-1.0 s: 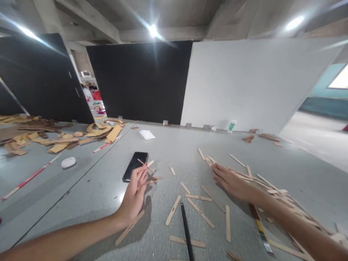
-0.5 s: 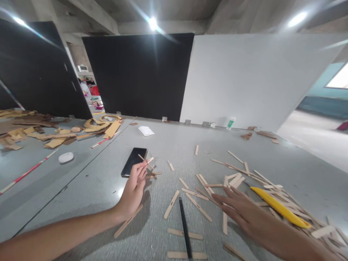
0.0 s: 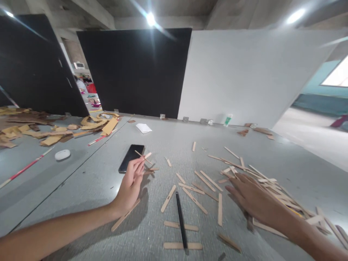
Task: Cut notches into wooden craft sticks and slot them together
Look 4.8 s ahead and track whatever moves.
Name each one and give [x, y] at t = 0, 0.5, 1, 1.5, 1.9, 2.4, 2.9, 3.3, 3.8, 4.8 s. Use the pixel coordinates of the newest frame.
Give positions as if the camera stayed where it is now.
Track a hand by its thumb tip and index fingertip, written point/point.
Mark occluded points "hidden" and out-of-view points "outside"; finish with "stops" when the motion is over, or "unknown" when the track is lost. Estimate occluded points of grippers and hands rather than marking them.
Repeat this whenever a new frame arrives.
star-shaped craft stick assembly: [144, 157] [150, 156] [158, 160] stops
notched wooden craft stick: [151, 170] [151, 170] [151, 170] [147, 177] [146, 189] [150, 190] [154, 191] [160, 192] [155, 190] [143, 194]
short wooden stick piece: [168, 162] [168, 162] [168, 162] [168, 162] [168, 162] [168, 162] [178, 173] [171, 189] [163, 185] [150, 166]
left hand: [142, 171]/[144, 162] [145, 175]/[151, 164] [142, 164]/[153, 162] [146, 181]/[147, 175] [148, 182]/[150, 177] [160, 190]/[162, 186] [158, 188]/[159, 179] [167, 191]/[168, 191] [159, 178]/[156, 185] [148, 165]/[144, 171]

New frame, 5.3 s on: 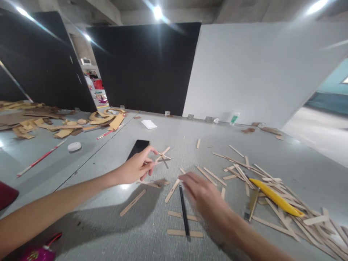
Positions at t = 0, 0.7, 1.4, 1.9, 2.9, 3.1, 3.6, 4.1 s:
short wooden stick piece: [158, 159] [173, 179] [172, 182] [172, 179] [162, 173] [165, 178] [166, 178] hidden
short wooden stick piece: [183, 172] [183, 172] [183, 172] [183, 172] [183, 172] [183, 172] [188, 172] [178, 179]
left hand: [157, 166]/[159, 162] [164, 177]/[166, 189] [165, 181]/[168, 191] [165, 181]/[167, 192] [162, 169]/[163, 175] [166, 176]/[166, 178] [167, 178]/[168, 177] unknown
right hand: [185, 184]/[178, 183] [180, 174]/[181, 187] [181, 178]/[182, 191] [183, 176]/[177, 179] [217, 177]/[209, 172] [185, 177]/[185, 171] [182, 177]/[182, 173] [176, 177]/[178, 179]

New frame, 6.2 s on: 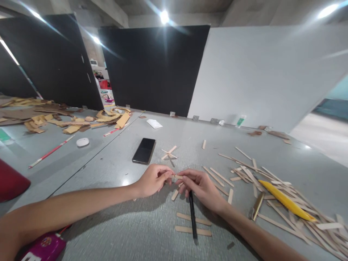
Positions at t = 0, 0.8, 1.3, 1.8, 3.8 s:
short wooden stick piece: [175, 176] [174, 174] [176, 177] [176, 179] [160, 178]
left hand: [175, 177]/[175, 174] [175, 176]/[175, 172] [175, 177]/[175, 175] [177, 181]/[176, 178] [153, 210]/[159, 206]
right hand: [180, 176]/[176, 179] [178, 176]/[173, 175] [181, 175]/[174, 177] [179, 177]/[176, 181] outside

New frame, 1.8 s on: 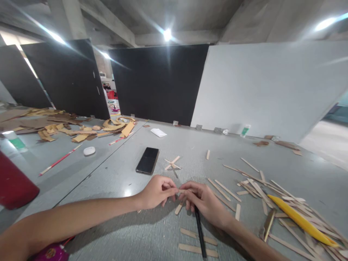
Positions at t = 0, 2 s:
short wooden stick piece: [179, 191] [162, 190]
left hand: [179, 193]/[179, 190] [155, 224]/[161, 220]
right hand: [181, 190]/[179, 193] outside

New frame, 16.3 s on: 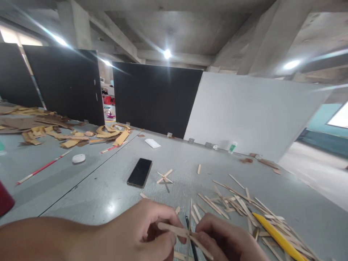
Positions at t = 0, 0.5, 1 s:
slotted craft stick frame: [188, 233] [187, 244] [189, 236]
left hand: [184, 239]/[176, 250] [193, 240]/outside [191, 231]/outside

